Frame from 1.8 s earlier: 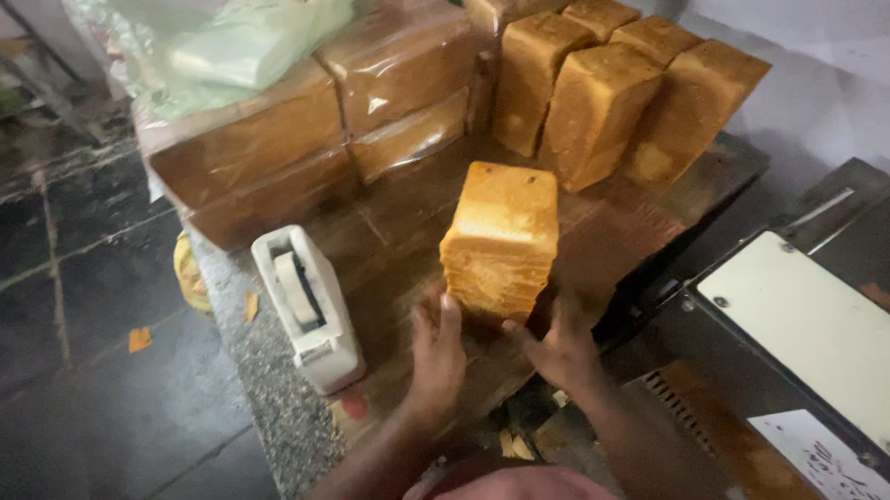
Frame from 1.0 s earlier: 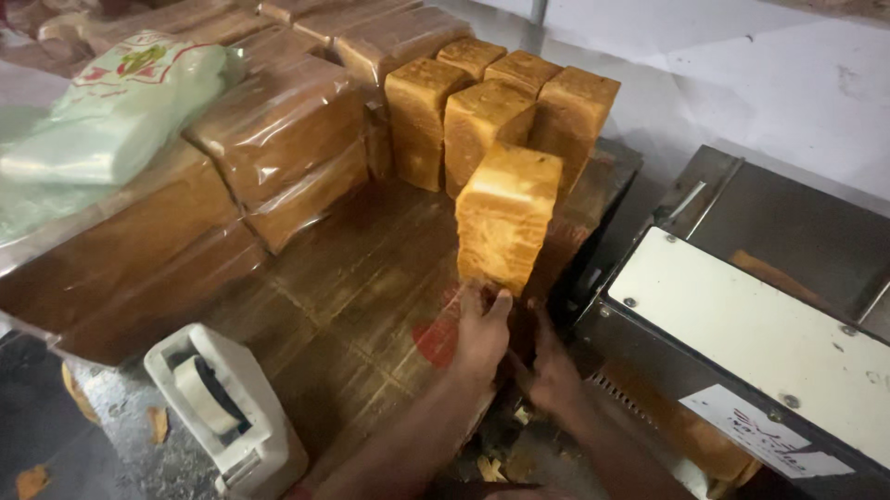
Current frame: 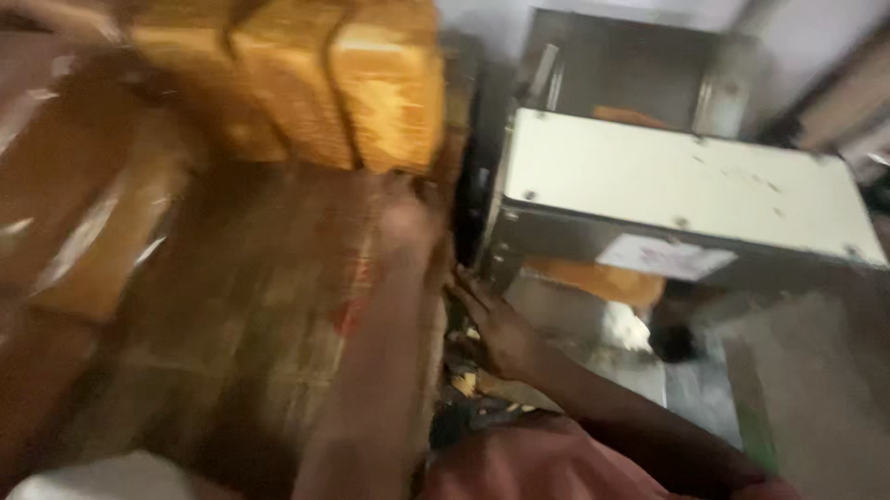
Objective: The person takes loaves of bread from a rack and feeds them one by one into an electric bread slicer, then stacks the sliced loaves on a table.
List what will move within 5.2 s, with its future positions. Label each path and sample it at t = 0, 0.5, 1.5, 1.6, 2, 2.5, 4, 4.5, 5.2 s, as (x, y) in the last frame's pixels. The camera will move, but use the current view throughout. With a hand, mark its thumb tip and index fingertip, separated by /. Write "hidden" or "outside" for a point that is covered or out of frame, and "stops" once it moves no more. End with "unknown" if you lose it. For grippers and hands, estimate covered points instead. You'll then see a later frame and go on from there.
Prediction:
golden bread loaf: (389, 90) (392, 71) stops
left hand: (433, 189)/(402, 173) (438, 206)/(420, 202) outside outside outside outside outside outside outside/(474, 432)
right hand: (455, 340)/(454, 283) (550, 339)/(543, 305) outside outside outside outside outside outside outside/(688, 471)

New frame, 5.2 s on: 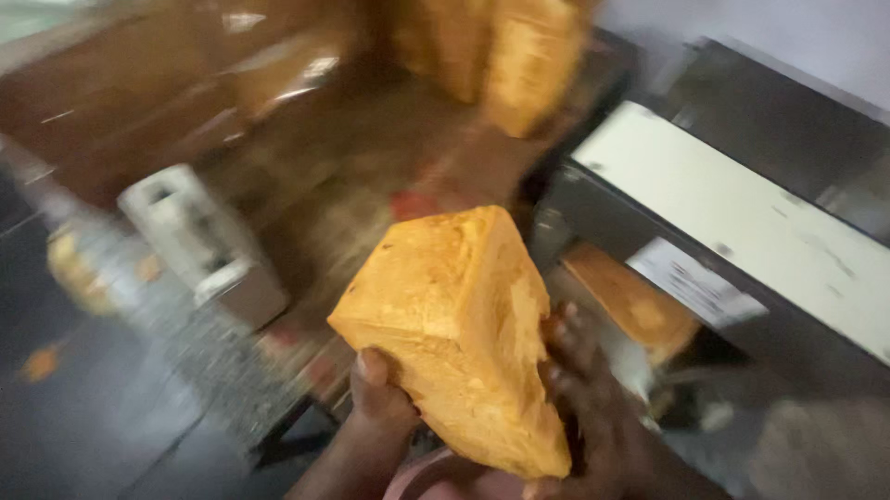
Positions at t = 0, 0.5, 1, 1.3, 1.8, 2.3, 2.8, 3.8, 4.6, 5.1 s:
golden bread loaf: (456, 333) (652, 351) outside outside (840, 148) (827, 144) (806, 150) (772, 184) stops
left hand: (357, 359)/(423, 295) (547, 341)/(556, 288) outside/(882, 79) (856, 59)/(826, 46) (778, 134)/(762, 137) (779, 129)/(753, 133) (791, 119)/(778, 97) (609, 303)/(569, 267) (605, 294)/(589, 281) (608, 297)/(605, 283)
right hand: (528, 486)/(552, 361) (734, 471)/(677, 428) outside outside (850, 167)/(873, 188) (853, 164)/(875, 180) (843, 167)/(880, 168) (667, 348)/(685, 339) (651, 339)/(676, 333) (650, 346)/(672, 337)

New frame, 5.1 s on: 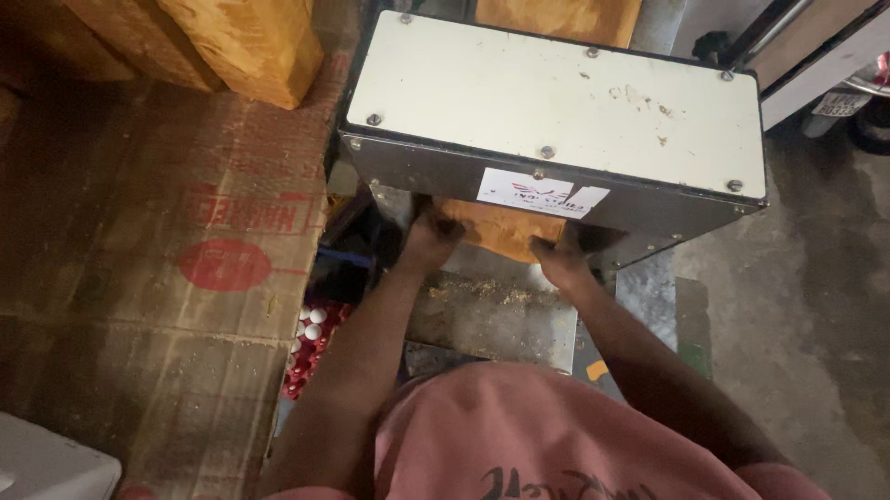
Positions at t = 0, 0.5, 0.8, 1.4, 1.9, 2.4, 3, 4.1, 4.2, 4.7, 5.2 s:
left hand: (467, 222)/(459, 206) (464, 231)/(453, 215) (462, 232)/(441, 218) (462, 221)/(447, 200) (468, 228)/(441, 210) (473, 234)/(455, 208) (471, 240)/(459, 213) (473, 240)/(458, 213) (465, 244)/(443, 217) (471, 245)/(452, 224) (472, 251)/(455, 226)
right hand: (531, 240)/(547, 217) (533, 232)/(545, 217) (532, 232)/(548, 212) (544, 232)/(539, 229) (533, 232)/(545, 217) (532, 240)/(556, 218) (530, 242)/(550, 224) (529, 249)/(544, 230) (528, 248)/(541, 230) (529, 252)/(553, 235) (531, 257)/(536, 246)

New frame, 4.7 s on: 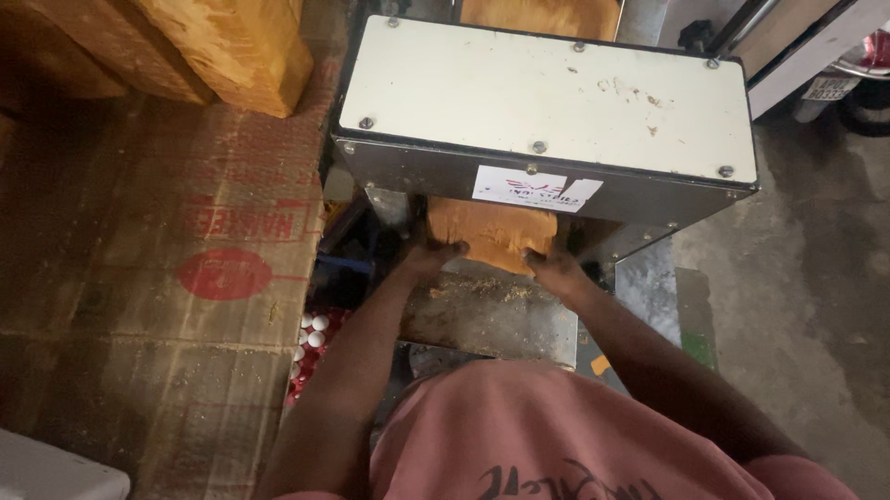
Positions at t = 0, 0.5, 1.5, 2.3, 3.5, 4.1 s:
golden bread loaf: (491, 233) (494, 237) (401, 308) outside outside outside
left hand: (466, 246)/(446, 226) (467, 252)/(449, 228) (322, 313)/(325, 298) (107, 426)/(73, 394) (55, 163)/outside (21, 118)/outside
right hand: (523, 251)/(547, 233) (526, 256)/(530, 244) (484, 323)/(468, 266) (6, 454)/outside (89, 219)/(87, 162) (122, 235)/(116, 195)

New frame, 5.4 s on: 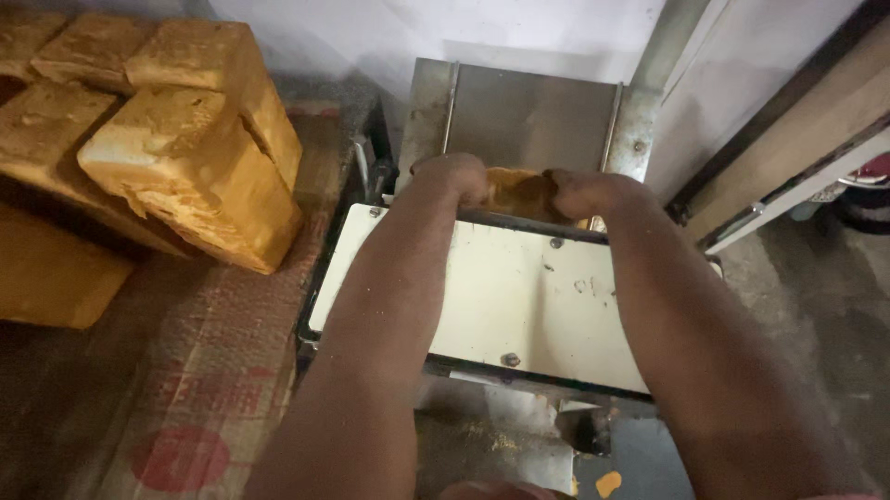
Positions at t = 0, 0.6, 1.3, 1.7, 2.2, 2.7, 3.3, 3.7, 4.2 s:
golden bread loaf: (520, 193) (516, 197) (514, 199) (515, 200) (521, 200) (525, 197) (520, 201) (520, 210) (519, 213)
left hand: (482, 200)/(471, 193) (482, 203)/(475, 192) (484, 209)/(472, 195) (486, 210)/(473, 195) (499, 203)/(485, 192) stops
right hand: (551, 205)/(549, 181) (549, 213)/(546, 189) (550, 214)/(546, 208) (548, 217)/(539, 209) (558, 210)/(553, 199) (565, 206)/(550, 193) (557, 222)/(554, 215) (559, 221)/(559, 215) (556, 229)/(558, 223)

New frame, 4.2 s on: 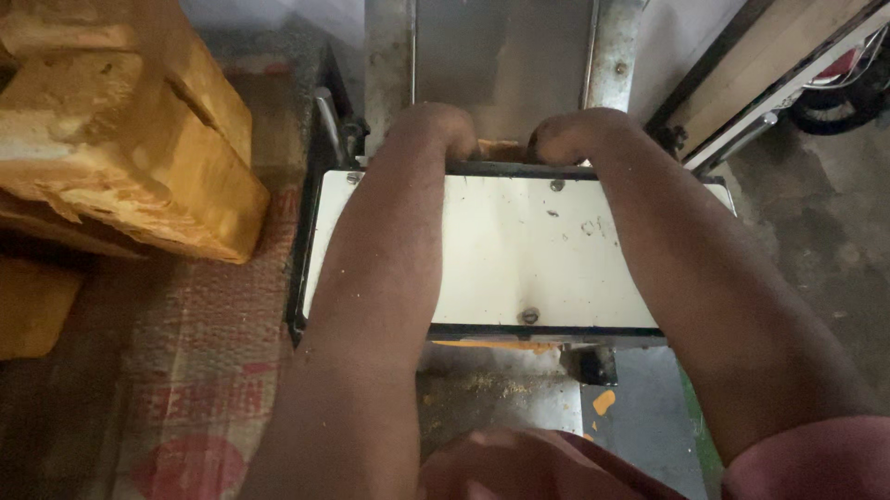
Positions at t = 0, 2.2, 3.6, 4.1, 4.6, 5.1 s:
golden bread loaf: (501, 153) outside (494, 378) (491, 378) (495, 382) (495, 390)
left hand: (475, 140)/(453, 140) outside/(368, 445) (439, 342)/(425, 330) (444, 345)/(423, 329) (448, 345)/(436, 317) (449, 352)/(435, 324)
right hand: (540, 168)/(540, 161) (646, 441)/(640, 415) (531, 361)/(549, 342) (524, 365)/(533, 350) (529, 367)/(547, 344) (524, 377)/(535, 348)

